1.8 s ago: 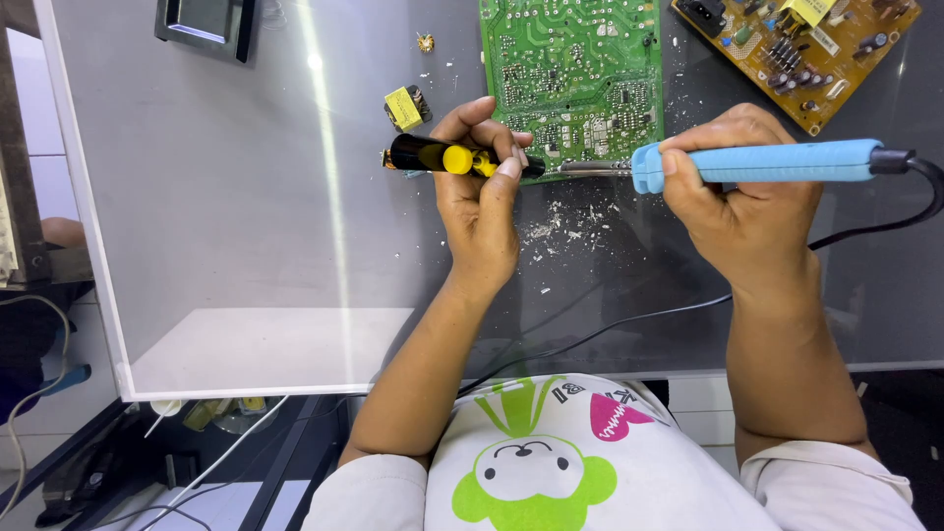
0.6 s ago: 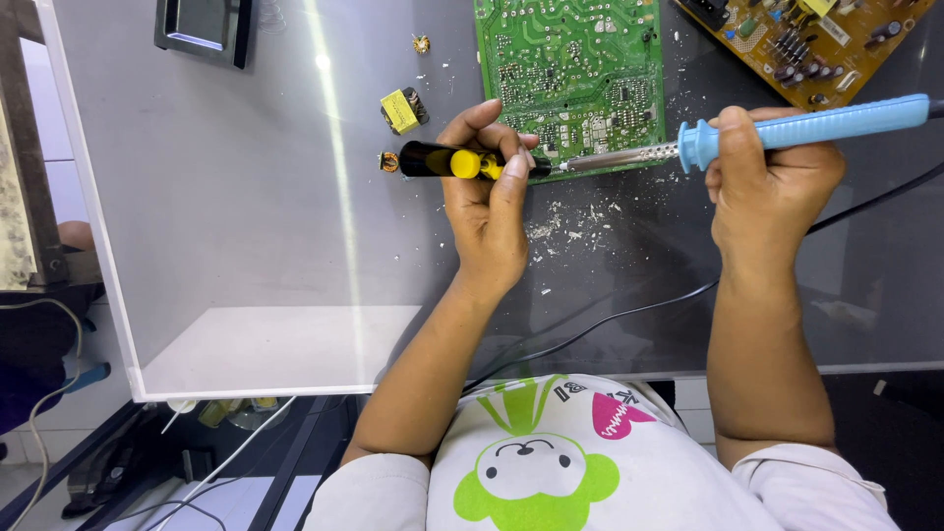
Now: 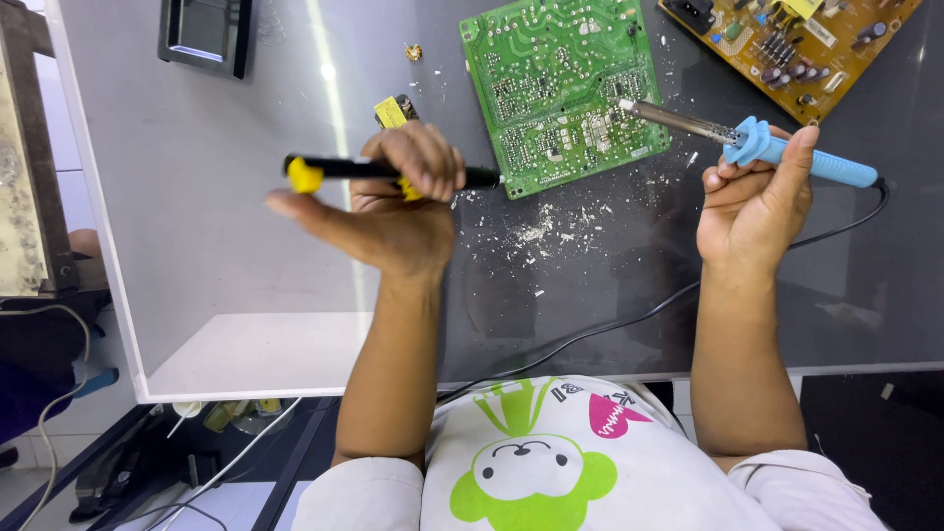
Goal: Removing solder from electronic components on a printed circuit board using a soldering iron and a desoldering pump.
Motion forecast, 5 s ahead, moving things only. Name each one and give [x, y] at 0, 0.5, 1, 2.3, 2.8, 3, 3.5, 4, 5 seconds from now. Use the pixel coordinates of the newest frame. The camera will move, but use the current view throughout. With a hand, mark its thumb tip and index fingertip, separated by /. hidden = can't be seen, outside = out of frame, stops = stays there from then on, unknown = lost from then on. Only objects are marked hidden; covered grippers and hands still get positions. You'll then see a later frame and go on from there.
blue soldering iron: [758, 143] [723, 114] [695, 150] [687, 169] [690, 156] [690, 152] [690, 159] [724, 152] [724, 143]
black and yellow desoldering pump: [395, 173] [353, 163] [377, 151] [428, 154] [422, 146] [407, 153] [419, 151] [464, 161] [380, 124]
left hand: [277, 211]/[419, 196] [312, 147]/[321, 95] [359, 151]/[372, 111] [455, 139]/[443, 101] [467, 142]/[429, 89] [448, 144]/[391, 93] [454, 143]/[402, 93] [504, 154]/[484, 108] [340, 110]/[369, 88]
right hand: [814, 136]/[768, 135] [774, 111]/[734, 107] [744, 145]/[705, 142] [720, 148]/[688, 160] [711, 133]/[692, 147] [706, 129]/[693, 140] [703, 142]/[694, 143] [764, 138]/[729, 143] [759, 123]/[723, 135]

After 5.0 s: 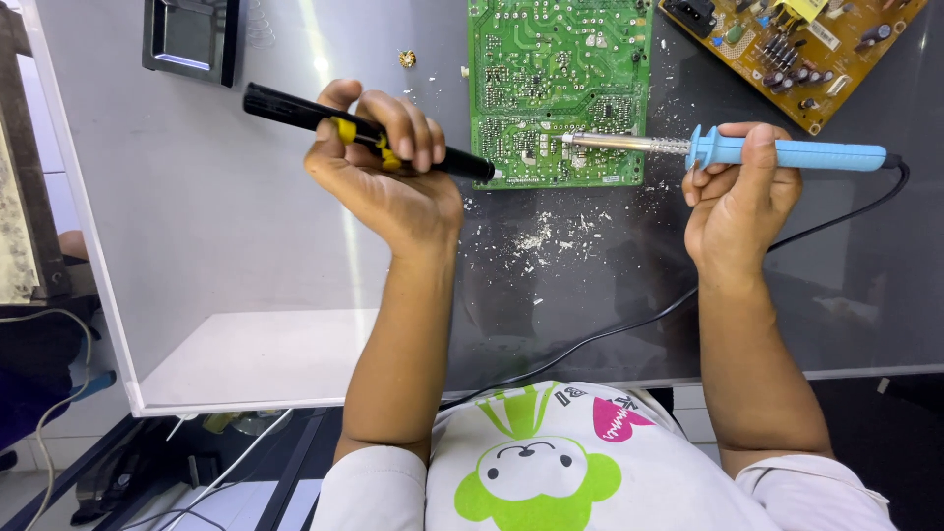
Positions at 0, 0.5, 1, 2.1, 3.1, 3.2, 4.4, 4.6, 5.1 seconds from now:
blue soldering iron: [726, 149] [719, 154] [722, 161] [669, 239] [807, 140] [807, 139] [763, 186] stops
black and yellow desoldering pump: [373, 136] [421, 149] [432, 152] [450, 142] [406, 144] [408, 139] [468, 133] [473, 138] [464, 140]
left hand: [331, 123]/[361, 99] [428, 148]/[441, 127] [469, 150]/[456, 130] [483, 134]/[441, 82] [282, 183]/[438, 174] [304, 144]/[434, 162] [506, 137]/[468, 81] [513, 140]/[474, 85] [505, 140]/[463, 87]
right hand: [763, 129]/[725, 140] [753, 130]/[719, 145] [747, 138]/[719, 149] [673, 234]/[676, 232] [854, 142]/[823, 132] [873, 133]/[822, 131] [816, 167]/[766, 181] stops

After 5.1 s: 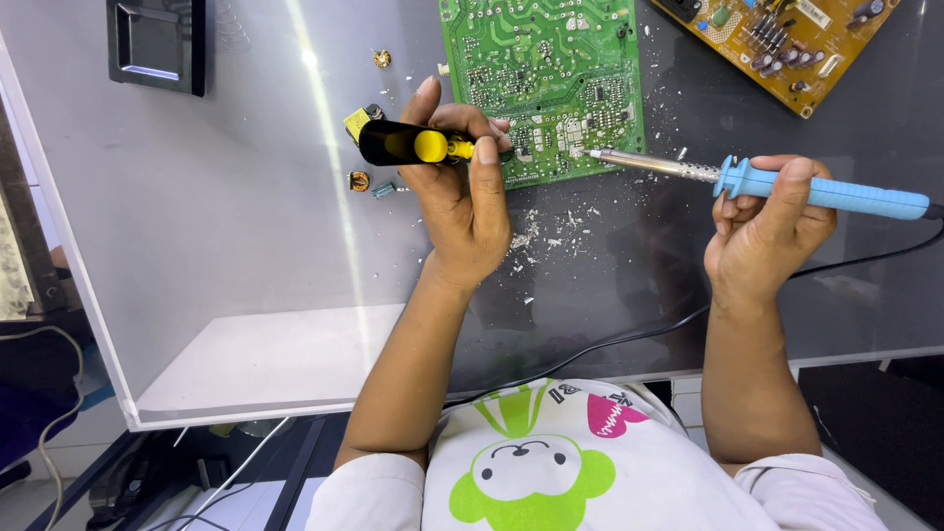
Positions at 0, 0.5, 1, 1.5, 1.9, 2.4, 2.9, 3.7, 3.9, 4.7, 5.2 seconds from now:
blue soldering iron: [752, 181] [737, 183] [745, 166] [744, 158] [744, 139] [744, 144] [742, 150] [738, 169] [791, 146] [842, 10] [848, 2]
black and yellow desoldering pump: [440, 146] [439, 161] [458, 172] [461, 175] [457, 174] [387, 151] [440, 129] [483, 141] [501, 141] [321, 141] [338, 66]
left hand: [482, 144]/[435, 92] [475, 157]/[421, 106] [500, 168]/[448, 117] [504, 172]/[453, 121] [496, 169]/[444, 119] [360, 137]/[333, 105] [454, 120]/[404, 78] [518, 140]/[468, 90] [541, 140]/[506, 92] [154, 114]/[341, 171] [284, 47]/outside
right hand: [804, 161]/[759, 173] [759, 161]/[741, 170] [786, 141]/[749, 161] [781, 129]/[745, 151] [763, 118]/[747, 124] [760, 130]/[745, 131] [751, 144]/[744, 141] [770, 151]/[744, 158] [849, 137]/[801, 134] outside/[847, 40] outside

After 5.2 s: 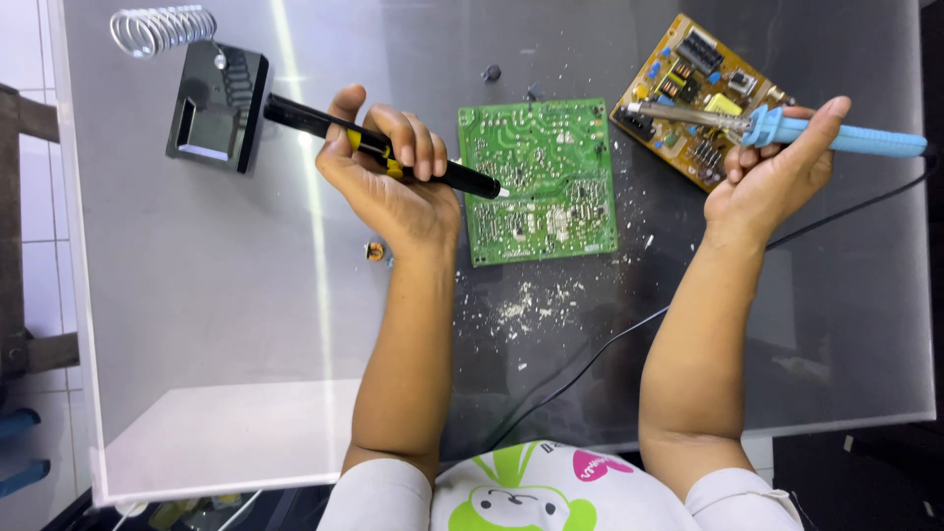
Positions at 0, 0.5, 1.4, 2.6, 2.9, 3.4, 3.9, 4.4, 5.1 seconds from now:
blue soldering iron: [774, 128] [697, 134] [684, 146] [690, 151] [687, 152] [688, 152] [688, 153] [683, 173] [662, 194]
black and yellow desoldering pump: [386, 148] [414, 94] [423, 91] [446, 96] [451, 96] [451, 96] [450, 95] [458, 92] [434, 103]
left hand: [345, 130]/[365, 94] [438, 82]/[398, 44] [458, 87]/[413, 35] [480, 95]/[440, 43] [486, 94]/[448, 44] [487, 93]/[448, 43] [487, 93]/[448, 44] [490, 92]/[445, 38] [467, 96]/[418, 49]
right hand: [845, 109]/[783, 123] [745, 95]/[695, 130] [712, 112]/[679, 141] [714, 115]/[682, 142] [709, 118]/[682, 143] [711, 115]/[683, 143] [711, 116]/[683, 141] [667, 146]/[669, 163] [629, 192]/[638, 181]

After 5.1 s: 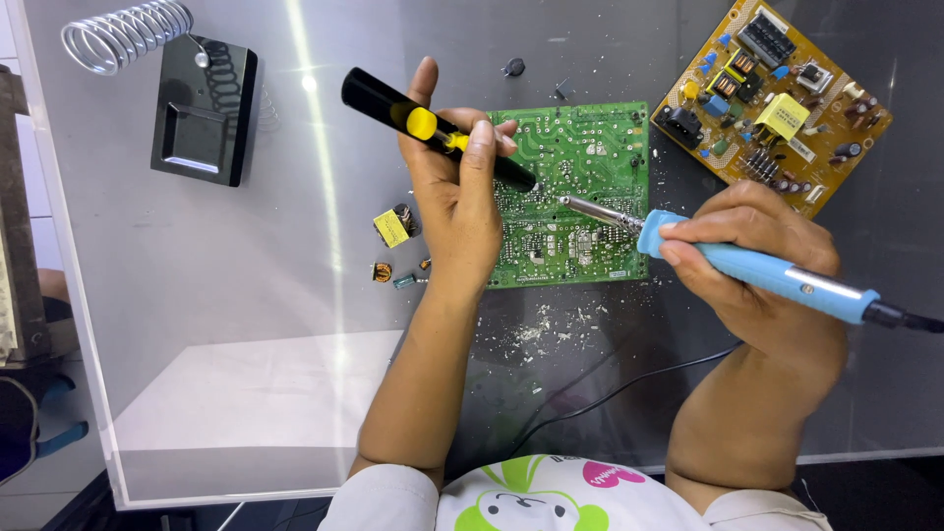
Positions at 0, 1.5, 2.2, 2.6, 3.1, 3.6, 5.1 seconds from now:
blue soldering iron: [701, 251] [777, 227] [760, 177] [733, 182] [729, 183] [721, 207] [758, 198]
black and yellow desoldering pump: [441, 134] [499, 150] [400, 178] [408, 179] [421, 176] [445, 135] [494, 169]
left hand: [479, 129]/[422, 70] [543, 158]/[522, 102] [374, 153]/[413, 114] [375, 166]/[416, 139] [388, 165]/[439, 141] [486, 143]/[469, 101] [540, 168]/[527, 130]
right hand: [662, 243]/[674, 233] [747, 238]/[772, 205] [848, 142]/[758, 163] [798, 145]/[722, 170] [784, 144]/[725, 174] [733, 175]/[709, 186] [807, 181]/[769, 179]

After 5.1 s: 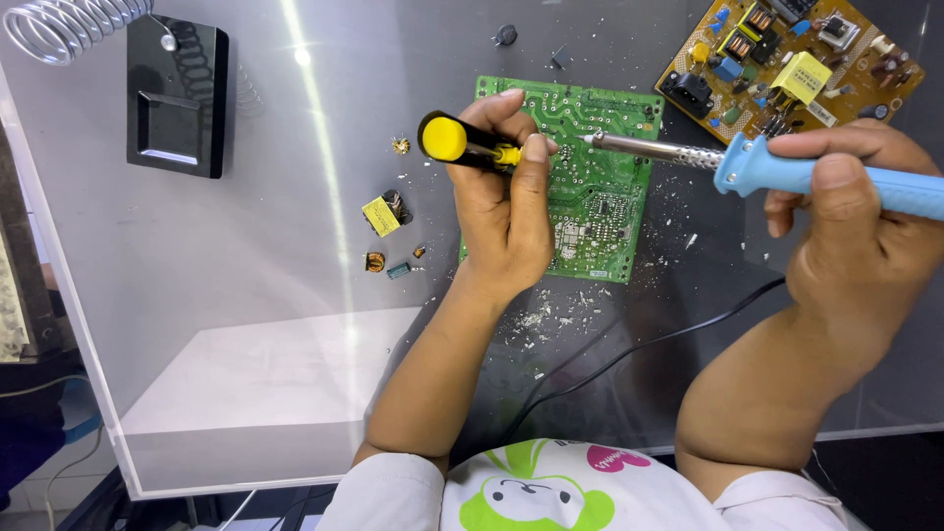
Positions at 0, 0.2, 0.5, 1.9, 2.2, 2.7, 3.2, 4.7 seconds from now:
blue soldering iron: [774, 171] [783, 185] [755, 202] [744, 162] [740, 157] [741, 154] [744, 146] [739, 176]
black and yellow desoldering pump: [484, 149] [438, 136] [345, 170] [432, 119] [438, 119] [434, 120] [438, 120] [443, 120]
green circuit board: [559, 180] [560, 181] [560, 181] [573, 153] stops
left hand: [534, 147]/[517, 106] [483, 145]/[480, 114] [218, 162]/[366, 200] [485, 113]/[438, 48] [493, 117]/[444, 47] [487, 114]/[435, 48] [491, 118]/[439, 50] [494, 117]/[445, 49]
right hand: [831, 151]/[787, 149] [843, 153]/[787, 159] [804, 168]/[759, 177] [809, 118]/[750, 144] [801, 115]/[744, 141] [795, 110]/[738, 137] [807, 99]/[747, 132] [766, 144]/[729, 157]

